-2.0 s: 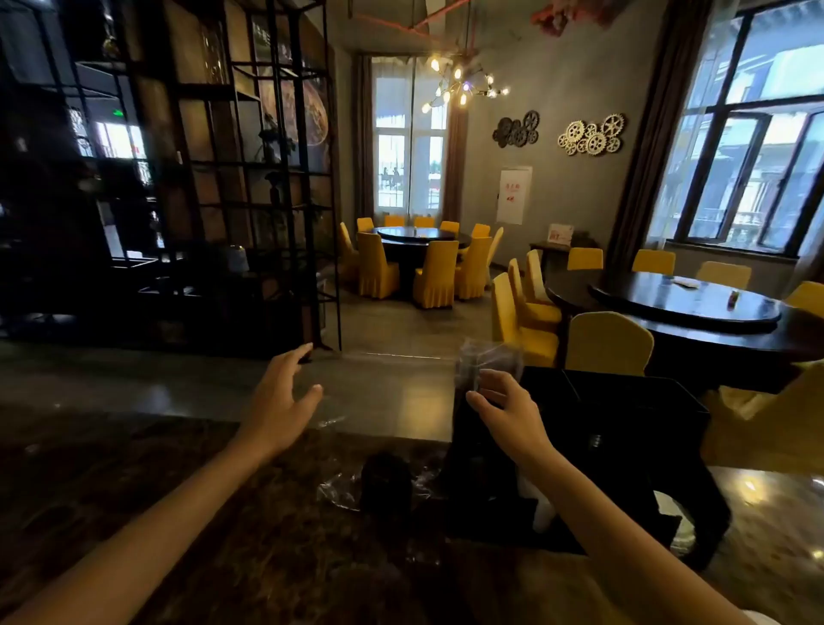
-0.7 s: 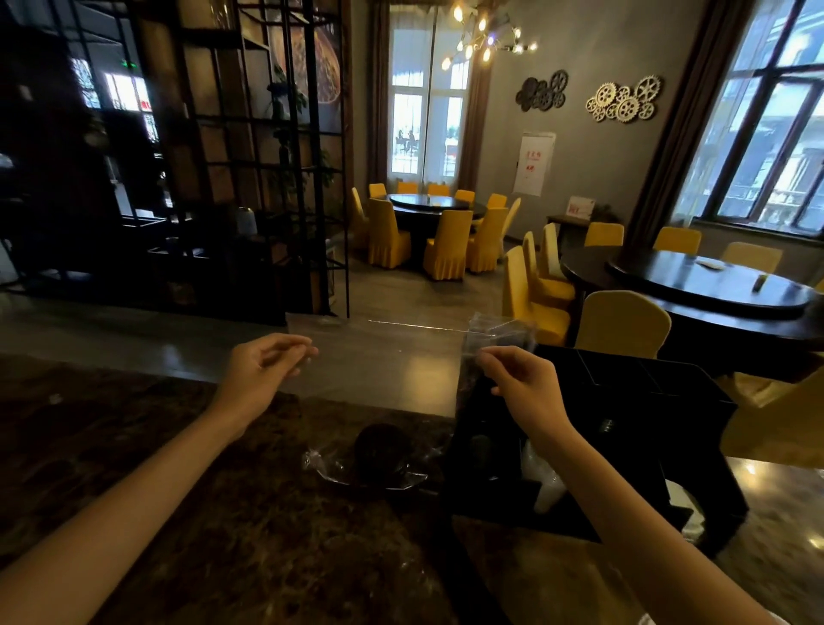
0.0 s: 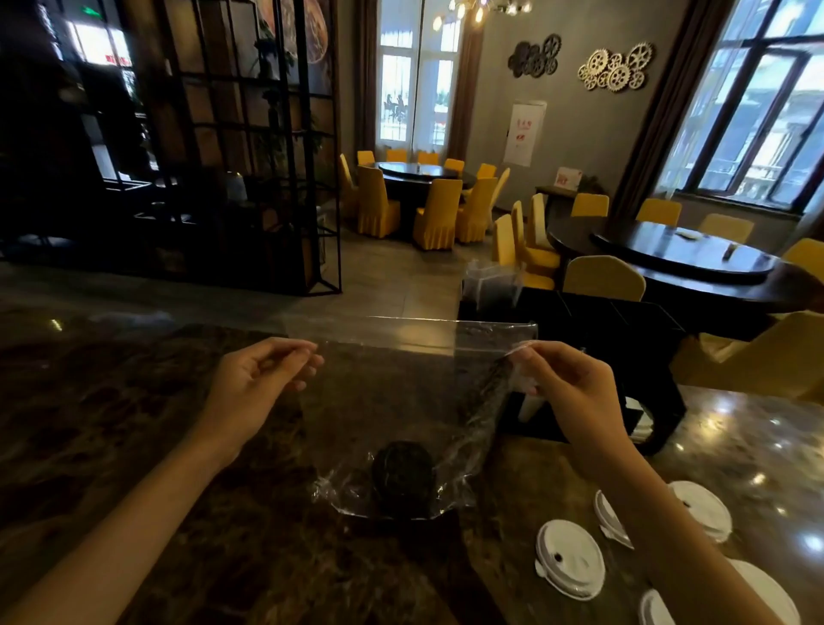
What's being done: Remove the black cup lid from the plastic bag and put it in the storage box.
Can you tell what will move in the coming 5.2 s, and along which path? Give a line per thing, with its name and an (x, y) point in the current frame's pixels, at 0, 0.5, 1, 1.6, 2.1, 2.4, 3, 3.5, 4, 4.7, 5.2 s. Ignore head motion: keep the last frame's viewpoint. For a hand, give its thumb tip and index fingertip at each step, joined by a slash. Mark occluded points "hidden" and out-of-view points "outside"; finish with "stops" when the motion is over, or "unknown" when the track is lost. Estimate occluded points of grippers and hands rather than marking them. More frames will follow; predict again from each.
clear plastic bag: (406, 419) (388, 539) (381, 580) (359, 618) outside outside outside outside (318, 619) (330, 602) (349, 583)
stack of black cup lids: (403, 477) (383, 608) outside outside outside outside outside outside outside outside outside
left hand: (301, 355)/(315, 347) (266, 460)/(284, 447) (249, 512)/(269, 492) (261, 550)/(283, 518) (233, 576)/(260, 544) (236, 600)/(252, 555) (232, 579)/(250, 538) (251, 579)/(263, 529) (262, 559)/(283, 522) (309, 559)/(325, 531) (315, 559)/(331, 529)
right hand: (525, 355)/(514, 348) (551, 472)/(536, 456) (550, 494)/(577, 458) (267, 573)/(294, 496) (271, 582)/(286, 540) (273, 586)/(276, 550) (272, 571)/(279, 545) (313, 534)/(321, 522) (328, 512)/(337, 505) (348, 507)/(355, 496) (376, 490)/(380, 485)

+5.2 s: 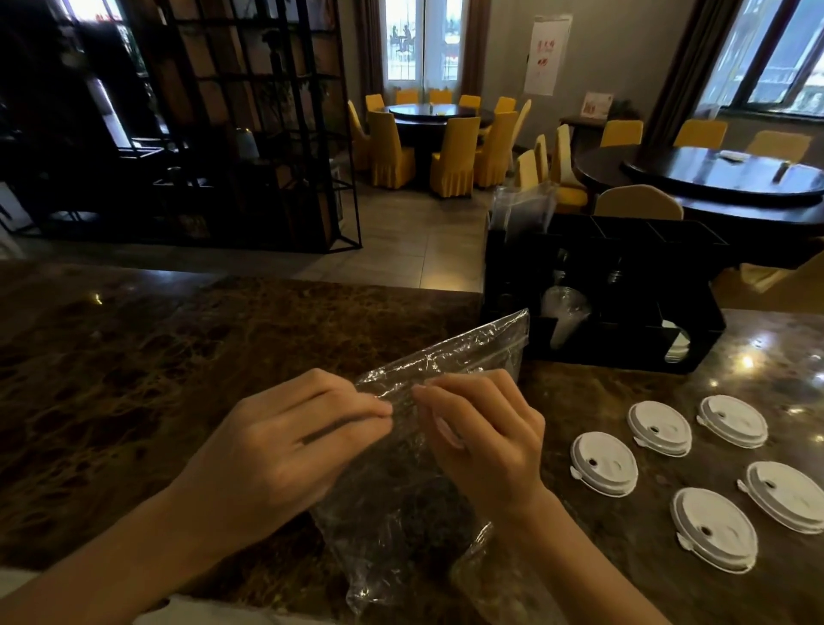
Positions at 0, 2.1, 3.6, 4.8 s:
clear plastic bag: (406, 464) (442, 417) (434, 375) (448, 436)
stack of black cup lids: (430, 535) (470, 476) (452, 432) (456, 442)
left hand: (376, 436)/(387, 415) (398, 350)/(418, 328) (403, 286)/(432, 264) (450, 437)/(428, 383)
right hand: (423, 387)/(426, 384) (513, 324)/(515, 325) (475, 297)/(445, 273) (475, 431)/(425, 370)

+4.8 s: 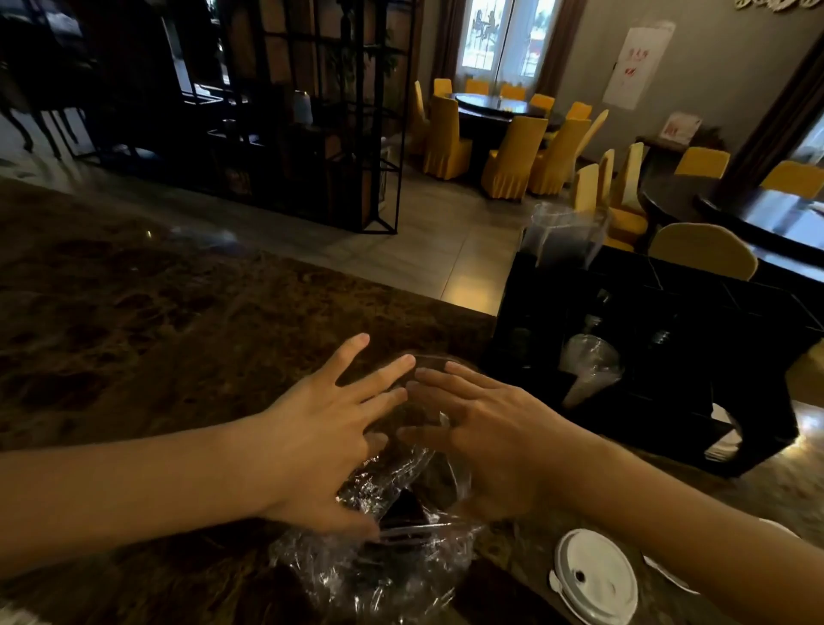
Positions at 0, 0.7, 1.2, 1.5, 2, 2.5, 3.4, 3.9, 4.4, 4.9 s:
clear plastic bag: (393, 515) (399, 550) (395, 554) (396, 566) (416, 564) (403, 564) (390, 563) (387, 558) (382, 556) (397, 533)
left hand: (389, 526)/(391, 430) (405, 530)/(389, 516) (367, 530)/(349, 490) (359, 534)/(384, 471) (415, 559)/(397, 516) (391, 517)/(434, 470) (369, 557)/(380, 480) (376, 585)/(371, 472) (372, 583)/(358, 474) (376, 581)/(363, 477)
right hand: (427, 519)/(388, 417) (424, 547)/(394, 454) (434, 550)/(414, 494) (422, 552)/(402, 471) (435, 551)/(427, 499) (424, 579)/(414, 486) (407, 575)/(407, 489) (391, 598)/(414, 483) (383, 591)/(407, 476) (363, 579)/(397, 502)

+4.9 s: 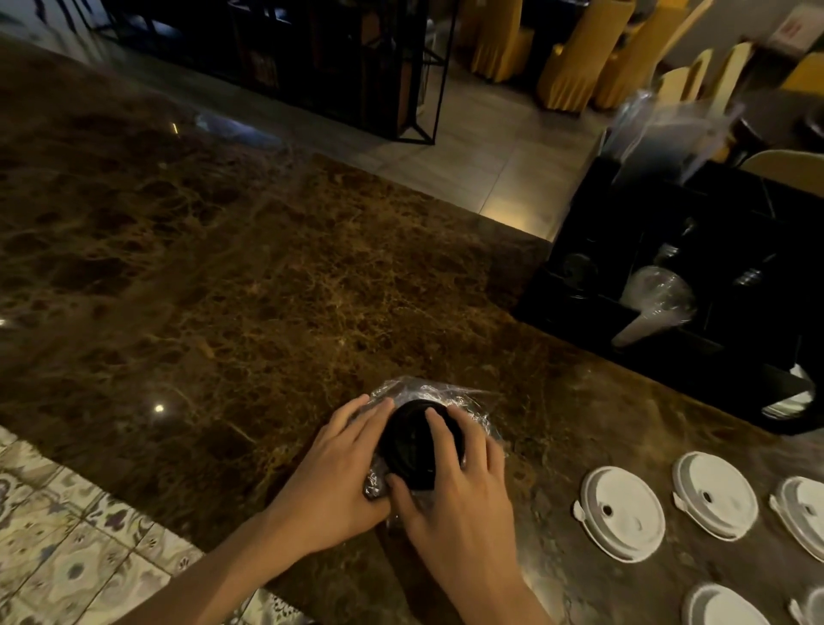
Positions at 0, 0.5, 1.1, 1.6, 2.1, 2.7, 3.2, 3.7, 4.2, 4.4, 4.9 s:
clear plastic bag: (418, 445) (424, 441) (443, 446) (440, 437) (419, 425) (435, 435) (431, 379) stops
stack of black cup lids: (420, 443) (447, 440) (469, 442) (472, 439) (478, 416) (549, 341) (672, 224) (603, 246) (587, 260) (586, 262) (593, 259)
left hand: (402, 489)/(394, 392) (430, 487)/(432, 392) (436, 482)/(479, 413) (431, 474)/(450, 396) (398, 451)/(411, 373) (501, 369)/(514, 304) (611, 249)/(630, 244) (574, 243)/(578, 247) (576, 259)/(574, 262) (583, 264)/(583, 262) (698, 344)/(703, 279)
right hand: (389, 486)/(428, 420) (423, 475)/(459, 408) (438, 479)/(485, 392) (449, 482)/(490, 406) (455, 461)/(507, 387) (523, 397)/(590, 309) (639, 275)/(697, 217) (588, 286)/(617, 238) (578, 303)/(597, 259) (576, 304)/(595, 257) (634, 326)/(651, 289)

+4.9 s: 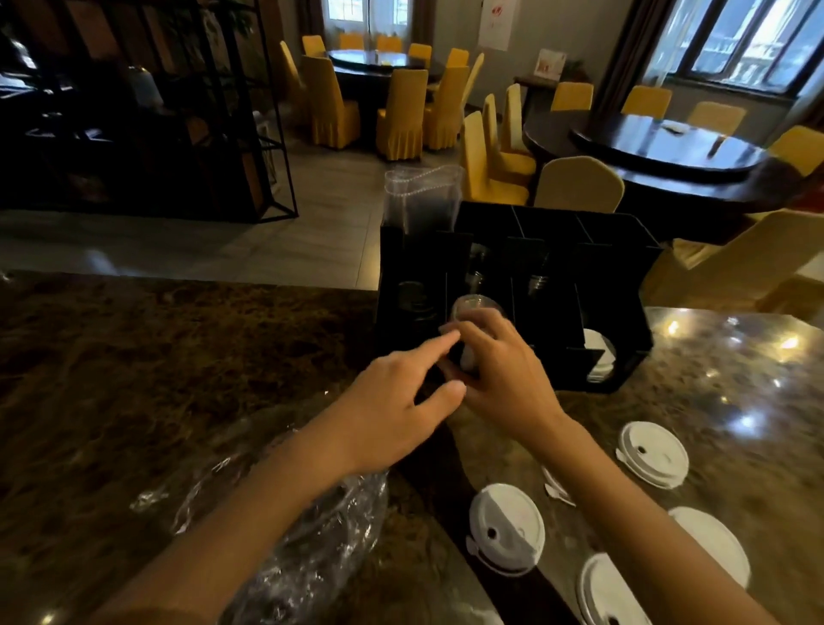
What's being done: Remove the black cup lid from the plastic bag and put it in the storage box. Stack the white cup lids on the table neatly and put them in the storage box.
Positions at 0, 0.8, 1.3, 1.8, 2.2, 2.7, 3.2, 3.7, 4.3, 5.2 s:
white cup lid: (506, 528) (504, 519) (566, 572) (617, 600) (618, 597) (610, 589) (687, 553) (692, 538) (694, 545) (671, 449)
white cup lid: (609, 594) (609, 594) (609, 594) (609, 594) (609, 594) (617, 603) (696, 566) hidden hidden hidden
white cup lid: (711, 544) (711, 544) (711, 544) (711, 544) (711, 544) (711, 544) (711, 544) (711, 544) (694, 559) hidden
left hand: (465, 378)/(460, 318) (481, 529)/(509, 466) (549, 604)/(565, 507) outside/(616, 533) outside/(616, 545) (606, 612)/(625, 541) (686, 576)/(701, 501) (681, 541)/(709, 496) (687, 542)/(714, 498) (669, 463)/(683, 418)
right hand: (443, 364)/(446, 328) (486, 552)/(522, 510) (552, 615)/(616, 552) outside/(667, 573) outside/(660, 578) outside/(651, 576) (695, 596)/(732, 547) (700, 563)/(740, 536) (693, 564)/(738, 552) (681, 477)/(703, 437)

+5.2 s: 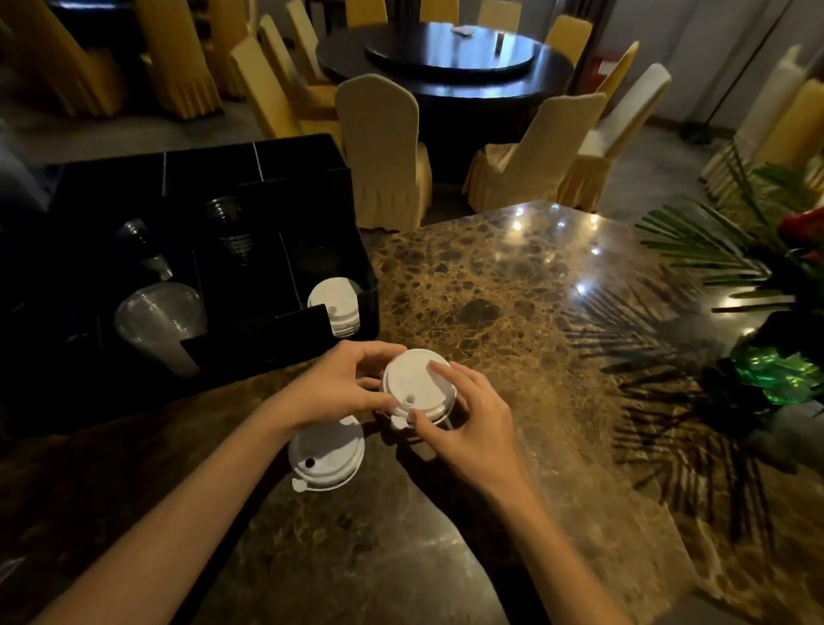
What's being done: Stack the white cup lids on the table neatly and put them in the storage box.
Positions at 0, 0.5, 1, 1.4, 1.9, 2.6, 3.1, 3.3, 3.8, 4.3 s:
white cup lid: (418, 383) (404, 378) (407, 380) (406, 381) (380, 383) (312, 435) (321, 438) (321, 438) (322, 439) (351, 414)
white cup lid: (409, 392) (409, 392) (409, 392) (408, 396) (383, 400) hidden hidden hidden hidden hidden
white cup lid: (326, 452) (326, 452) (326, 452) (326, 452) (326, 452) (326, 452) (326, 452) (326, 452) (329, 460) (354, 436)
left hand: (400, 405)/(412, 351) (387, 396)/(397, 346) (386, 392)/(404, 347) (390, 398)/(407, 346) (366, 410)/(369, 346) (307, 472)/(299, 406) (308, 465)/(306, 401) (307, 467)/(310, 404) (308, 473)/(290, 413) (327, 438)/(316, 418)
right hand: (414, 415)/(432, 364) (396, 404)/(416, 358) (392, 407)/(418, 365) (387, 409)/(417, 369) (378, 416)/(392, 360) (311, 474)/(315, 407) (307, 482)/(323, 412) (306, 484)/(326, 413) (322, 485)/(320, 453) (344, 462)/(351, 430)

